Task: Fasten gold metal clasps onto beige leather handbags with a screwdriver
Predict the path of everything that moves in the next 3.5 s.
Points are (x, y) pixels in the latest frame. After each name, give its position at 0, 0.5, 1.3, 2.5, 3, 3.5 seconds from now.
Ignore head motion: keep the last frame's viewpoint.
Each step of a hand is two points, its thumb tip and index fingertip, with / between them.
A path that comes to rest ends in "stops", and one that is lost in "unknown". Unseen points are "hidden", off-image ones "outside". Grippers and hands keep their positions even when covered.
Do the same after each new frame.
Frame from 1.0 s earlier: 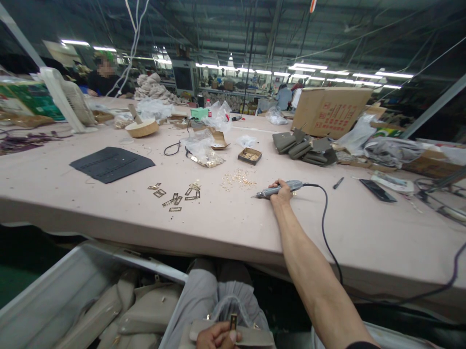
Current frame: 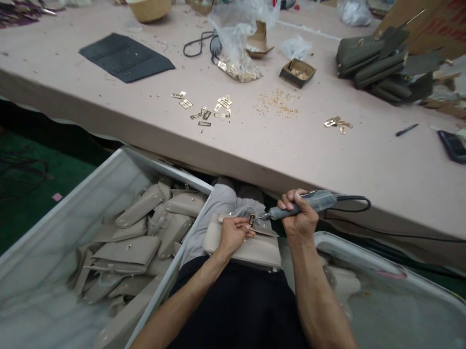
grey electric screwdriver: (300, 206) (291, 215) (278, 220) (266, 217) (352, 170) (332, 155)
right hand: (294, 197)/(299, 199) (277, 207)/(282, 207) (256, 217)/(262, 215) (248, 221)/(252, 217) (352, 154)/(356, 160) (346, 157)/(350, 163)

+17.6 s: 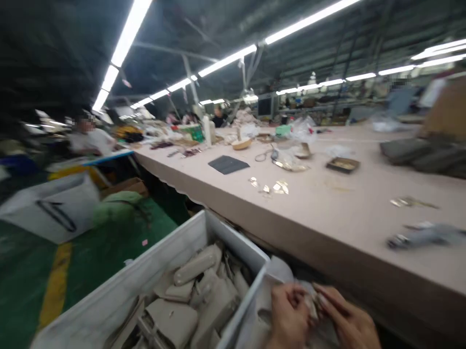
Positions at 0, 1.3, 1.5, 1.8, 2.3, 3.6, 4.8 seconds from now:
beige leather handbag: (280, 325) outside outside outside outside (305, 346) (312, 339)
gold metal clasp: (313, 305) (308, 297) (307, 297) (307, 297) (307, 299) (308, 295) (316, 292)
left hand: (310, 285)/(303, 279) (310, 298)/(309, 285) (308, 297)/(308, 284) (307, 299)/(309, 285) (310, 299)/(310, 286) (311, 290)/(312, 293) unknown

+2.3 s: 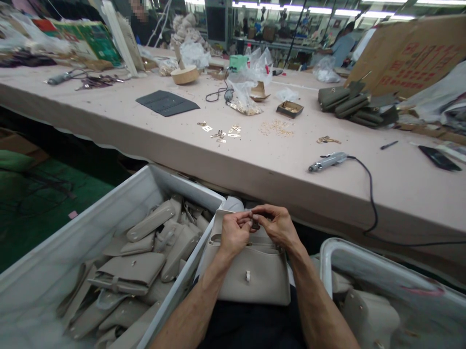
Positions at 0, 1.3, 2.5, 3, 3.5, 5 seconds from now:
beige leather handbag: (250, 269) (250, 252) (255, 246) (254, 247) (255, 248) (228, 240)
gold metal clasp: (253, 223) (254, 220) (260, 216) (261, 219) (260, 220) (257, 224)
right hand: (254, 216)/(251, 213) (257, 215)/(255, 220) (267, 211)/(264, 219) (267, 211)/(265, 219) (264, 213)/(261, 217) (259, 214)/(261, 227)

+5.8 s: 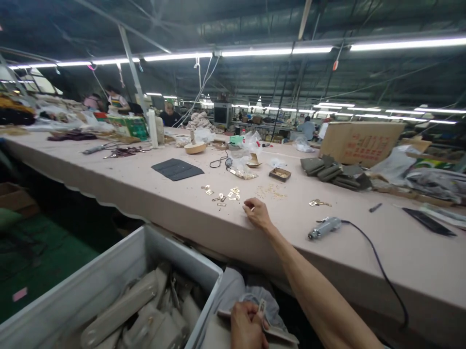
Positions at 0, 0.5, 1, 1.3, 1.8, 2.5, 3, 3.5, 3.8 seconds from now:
beige leather handbag: (248, 333) (233, 323) (236, 325) outside outside outside outside outside outside
gold rectangular clasp plate: (221, 205) (221, 205) (235, 194) (253, 232) (267, 300) (265, 303) (266, 302) (271, 297) (284, 288)
left hand: (264, 309)/(262, 315) (263, 313)/(257, 310) (262, 310)/(259, 309) (258, 310)/(266, 319) (265, 305)/(270, 312) (265, 313)/(271, 312) (265, 312)/(272, 311) (265, 309)/(268, 307) (267, 312)/(265, 311)
right hand: (245, 206)/(245, 206) (223, 206)/(222, 202) (232, 194)/(231, 194) (253, 234)/(252, 228) (271, 296)/(269, 293) (269, 298)/(266, 296) (268, 298)/(265, 296) (278, 294)/(276, 291) (293, 289)/(292, 285)

